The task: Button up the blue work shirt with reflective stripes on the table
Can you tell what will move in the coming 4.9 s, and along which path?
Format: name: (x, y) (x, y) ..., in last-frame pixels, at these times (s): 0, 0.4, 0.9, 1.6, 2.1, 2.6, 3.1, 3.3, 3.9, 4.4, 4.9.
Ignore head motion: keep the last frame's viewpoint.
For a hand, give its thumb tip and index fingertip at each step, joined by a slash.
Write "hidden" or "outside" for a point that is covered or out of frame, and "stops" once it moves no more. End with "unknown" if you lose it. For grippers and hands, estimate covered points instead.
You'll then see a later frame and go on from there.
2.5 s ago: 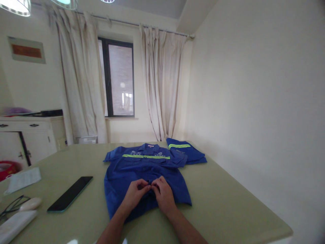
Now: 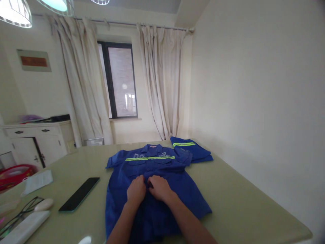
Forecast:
blue work shirt with reflective stripes and two chest logos: (150, 178) (150, 180) (150, 179) (149, 178) (149, 177) (149, 179) (149, 182) (150, 182) (150, 183) (149, 183) (151, 186)
left hand: (141, 184)/(144, 183) (147, 186)/(146, 192) (145, 182)/(147, 185) (152, 181)/(153, 186) (151, 178)/(153, 180) (146, 180)/(144, 181) (151, 183)/(151, 184) (152, 182)/(151, 182) (152, 181)/(151, 182) (150, 182)/(150, 183) (151, 182)/(154, 183)
right hand: (151, 190)/(149, 186) (151, 209)/(151, 202) (151, 204)/(151, 199) (154, 187)/(152, 188) (156, 185)/(155, 184) (154, 187)/(151, 186) (154, 190)/(153, 185) (154, 188)/(154, 186) (154, 186)/(153, 184) (153, 188)/(153, 190) (155, 184)/(156, 186)

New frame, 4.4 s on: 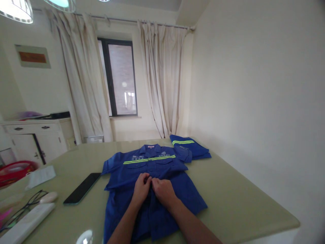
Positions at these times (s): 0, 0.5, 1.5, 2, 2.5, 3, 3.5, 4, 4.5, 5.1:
blue work shirt with reflective stripes and two chest logos: (150, 178) (151, 180) (151, 179) (150, 173) (149, 169) stops
left hand: (151, 177)/(151, 177) (152, 176)/(154, 178) (152, 179)/(156, 173) (149, 169)/(151, 168) (147, 164)/(149, 166) (149, 164)/(151, 163) (149, 160)/(150, 164) (149, 159)/(152, 162) (150, 158)/(150, 161) (148, 162)/(149, 164)
right hand: (154, 182)/(153, 184) (156, 179)/(156, 181) (155, 176)/(155, 178) (151, 172)/(152, 172) (149, 165)/(149, 167) (151, 165)/(151, 166) (150, 161)/(152, 163) (150, 160)/(152, 162) (150, 161)/(150, 163) (149, 162)/(150, 164)

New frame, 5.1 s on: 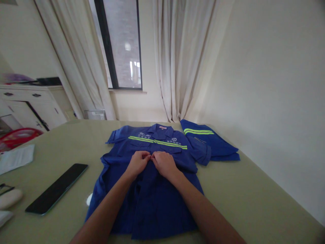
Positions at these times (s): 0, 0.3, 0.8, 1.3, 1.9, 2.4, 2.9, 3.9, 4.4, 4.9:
blue work shirt with reflective stripes and two chest logos: (151, 165) (151, 164) (150, 167) (150, 168) (149, 170) (149, 170) (147, 176) (148, 175) (149, 174) (121, 157)
left hand: (151, 156)/(152, 158) (153, 160)/(151, 163) (149, 154)/(150, 155) (150, 156)/(152, 159) (154, 155)/(153, 157) (152, 152)/(154, 154) (157, 171)/(158, 176) (156, 159)/(159, 156) (151, 180)/(158, 163) (111, 141)/(113, 131)
right hand: (152, 157)/(153, 158) (152, 158)/(153, 158) (154, 162)/(153, 158) (155, 160)/(155, 160) (153, 157)/(154, 158) (156, 157)/(158, 157) (158, 160)/(158, 157) (154, 154)/(154, 151) (181, 133)/(181, 132) (204, 136)/(207, 136)

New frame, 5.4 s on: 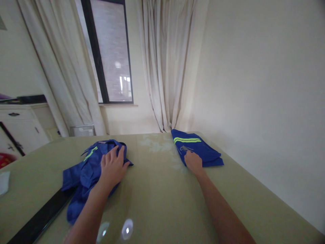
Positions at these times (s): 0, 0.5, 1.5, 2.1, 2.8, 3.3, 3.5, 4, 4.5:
blue work shirt with reflective stripes and two chest logos: (93, 169) (89, 167) (83, 171) stops
dark blue work shirt with reflective stripes and one chest logo: (196, 148) (184, 153) (153, 165) (159, 172) (156, 175) (158, 184) (169, 191) (169, 197) (160, 180)
left hand: (126, 164)/(124, 151) (119, 164)/(119, 162) (107, 146)/(112, 139) (126, 165)/(118, 159) (122, 166)/(117, 160) (129, 155)/(127, 154) (112, 156)/(116, 151) (150, 200)/(152, 180) (133, 170)/(136, 163)

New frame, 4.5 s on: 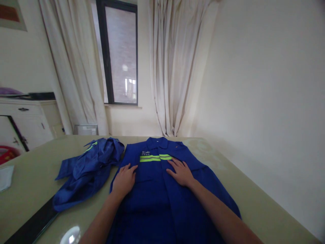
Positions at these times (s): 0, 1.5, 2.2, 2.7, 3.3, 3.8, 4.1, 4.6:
dark blue work shirt with reflective stripes and one chest logo: (162, 186) (161, 187) (161, 187) (162, 184) (165, 192) (159, 181) (158, 181) (160, 180)
left hand: (134, 173)/(137, 166) (182, 220)/(181, 195) (167, 241)/(178, 219) (169, 216)/(176, 194) (173, 230)/(174, 205) (153, 188)/(161, 181) (150, 180)/(157, 180) (161, 183)/(161, 183)
right hand: (167, 169)/(168, 160) (179, 173)/(180, 164) (196, 156)/(201, 151) (190, 197)/(187, 187) (224, 220)/(226, 231) (165, 197)/(162, 183) (170, 187)/(164, 181) (170, 179)/(166, 179)

